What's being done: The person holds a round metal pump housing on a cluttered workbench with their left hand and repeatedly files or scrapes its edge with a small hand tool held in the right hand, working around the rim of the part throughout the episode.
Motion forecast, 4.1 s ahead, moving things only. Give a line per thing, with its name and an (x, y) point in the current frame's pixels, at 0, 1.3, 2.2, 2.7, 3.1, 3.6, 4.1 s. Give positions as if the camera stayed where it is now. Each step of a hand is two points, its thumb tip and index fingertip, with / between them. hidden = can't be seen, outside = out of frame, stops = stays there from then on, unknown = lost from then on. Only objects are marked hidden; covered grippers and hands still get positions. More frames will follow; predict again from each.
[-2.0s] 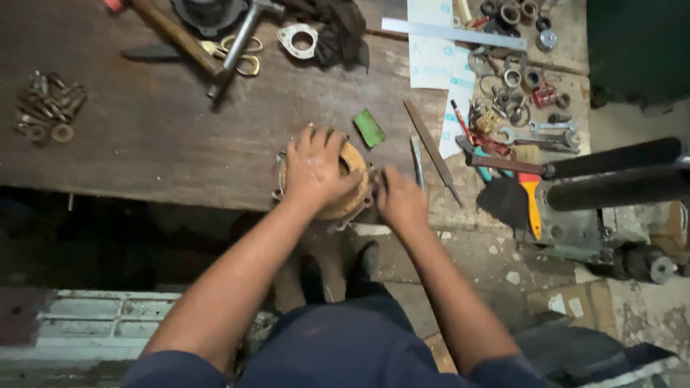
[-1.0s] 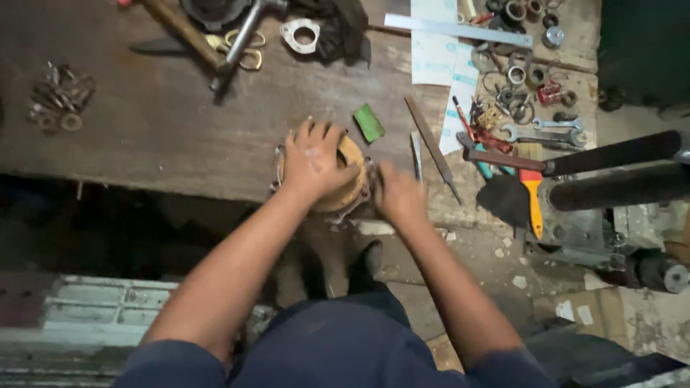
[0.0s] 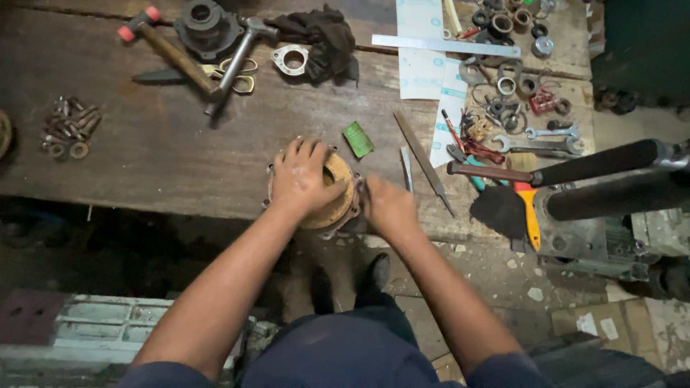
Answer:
small flat scraper tool: (363, 188) (367, 180) (366, 206) (365, 207) (362, 194) (363, 199) (377, 205)
right hand: (366, 191)/(371, 184) (366, 183)/(374, 184) (366, 201)/(373, 197) (364, 204)/(371, 199) (364, 202)/(371, 200) (365, 207)/(373, 205) (370, 211)/(376, 207)

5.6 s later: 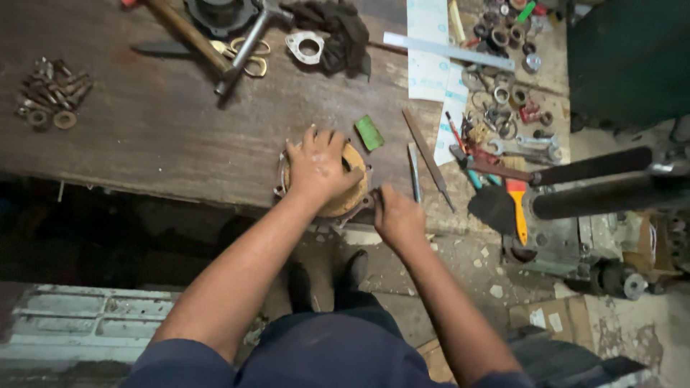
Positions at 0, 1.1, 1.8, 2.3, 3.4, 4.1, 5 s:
round rusty metal pump housing: (325, 181) (324, 179) (331, 170) (330, 165) (324, 166) stops
small flat scraper tool: (376, 196) (372, 197) (396, 174) (380, 168) (376, 179) (375, 185) (374, 191)
left hand: (360, 178)/(341, 139) (359, 178)/(341, 140) (362, 150)/(341, 121) (358, 146)/(343, 122) (355, 150)/(337, 124) stops
right hand: (377, 194)/(383, 190) (373, 191)/(380, 187) (396, 176)/(397, 166) (383, 174)/(390, 169) (373, 186)/(382, 179) stops

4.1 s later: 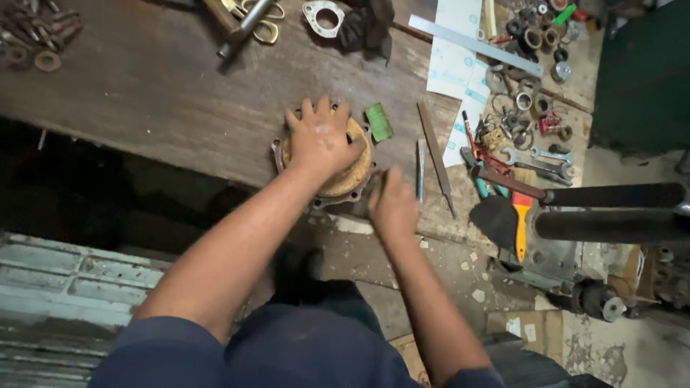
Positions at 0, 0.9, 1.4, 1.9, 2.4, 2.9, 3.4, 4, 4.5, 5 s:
small flat scraper tool: (378, 180) (376, 186) (378, 186) (376, 193) (381, 166) (380, 177) (379, 182) (371, 187) (366, 198) (370, 192)
right hand: (374, 181)/(386, 178) (377, 182)/(388, 178) (378, 181)/(387, 177) (371, 188)/(383, 186) (375, 170)/(386, 169) (374, 177)/(384, 174) (377, 183)/(385, 180) (368, 190)/(378, 190) stops

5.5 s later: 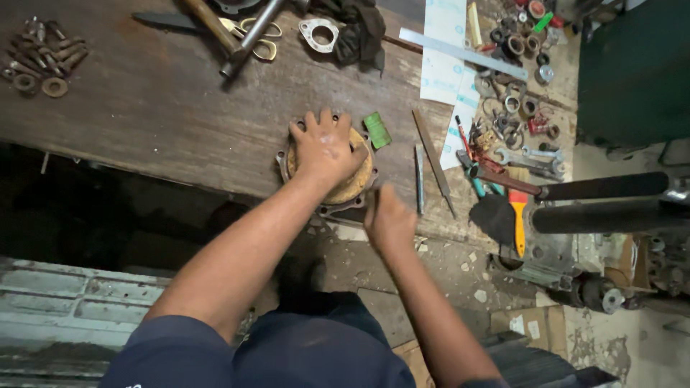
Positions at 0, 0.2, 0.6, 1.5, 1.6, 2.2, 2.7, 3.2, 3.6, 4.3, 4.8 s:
small flat scraper tool: (373, 195) (372, 200) (373, 197) (374, 194) (369, 192) (395, 176) (378, 177) (388, 194) (373, 198) (362, 192) (361, 186)
left hand: (363, 152)/(344, 121) (363, 153)/(345, 125) (363, 152)/(344, 123) (365, 152)/(344, 124) (363, 149)/(343, 121) (366, 166)/(360, 129) (362, 165)/(357, 133) (358, 164)/(356, 134) (354, 156)/(343, 128) (347, 166)/(333, 131) (333, 166)/(332, 138)
right hand: (372, 196)/(380, 197) (372, 198)/(383, 198) (372, 196)/(384, 192) (371, 191)/(382, 190) (367, 198)/(378, 194) (386, 172)/(398, 166) (377, 178)/(386, 169) (385, 204)/(391, 187) (367, 203)/(379, 186) (361, 206)/(361, 183) (362, 196)/(362, 183)

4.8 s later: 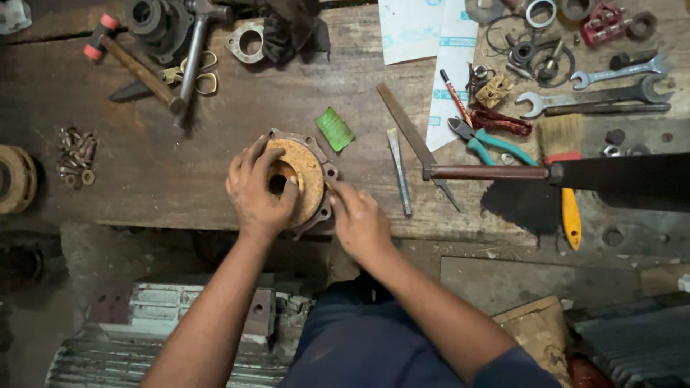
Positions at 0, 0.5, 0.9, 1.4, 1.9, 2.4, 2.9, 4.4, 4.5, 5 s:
small flat scraper tool: (333, 191) (336, 199) (338, 187) (339, 194) (339, 194) (335, 179) (337, 180) (343, 194) (341, 177) (339, 176)
left hand: (292, 180)/(279, 151) (293, 180)/(279, 150) (292, 180)/(279, 150) (293, 181)/(280, 151) (292, 182)/(279, 151) (296, 181)/(279, 150) (300, 186)/(284, 153) (300, 197)/(295, 162) (297, 196)/(294, 160) (295, 203)/(297, 165)
right hand: (335, 202)/(335, 185) (347, 221)/(341, 202) (345, 209)/(341, 186) (340, 205)/(339, 182) (338, 197)/(334, 180) (337, 193)/(332, 174) (343, 194)/(339, 172) (348, 200)/(343, 178) (348, 199)/(343, 179) (346, 193)/(342, 174)

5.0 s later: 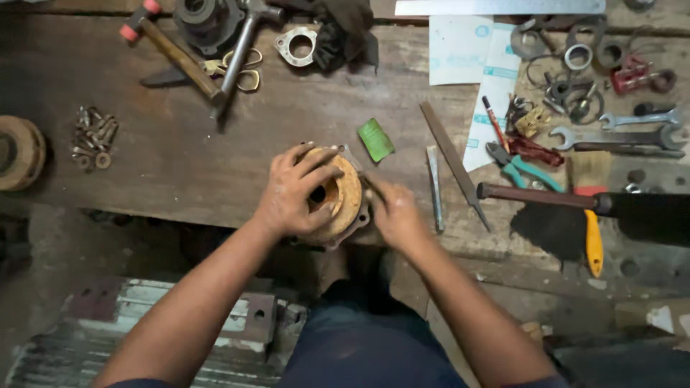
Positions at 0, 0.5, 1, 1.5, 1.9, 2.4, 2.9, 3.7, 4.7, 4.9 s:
small flat scraper tool: (370, 186) (369, 200) (369, 208) (366, 211) (370, 210) (370, 199) (365, 186) (371, 195) (384, 205) (384, 209)
left hand: (330, 209)/(338, 171) (324, 211)/(339, 176) (339, 207)/(320, 163) (335, 216)/(325, 169) (335, 221)/(330, 173) (336, 220)/(330, 172) (336, 223)/(332, 175) (335, 217)/(330, 173) (350, 186)/(333, 147) (353, 187)/(334, 147)
right hand: (376, 204)/(373, 185) (369, 210)/(370, 192) (367, 212)/(366, 195) (365, 218)/(364, 195) (369, 217)/(369, 195) (370, 209)/(370, 188) (370, 201)/(367, 181) (377, 213)/(371, 194) (386, 230)/(380, 205) (387, 233)/(381, 202)

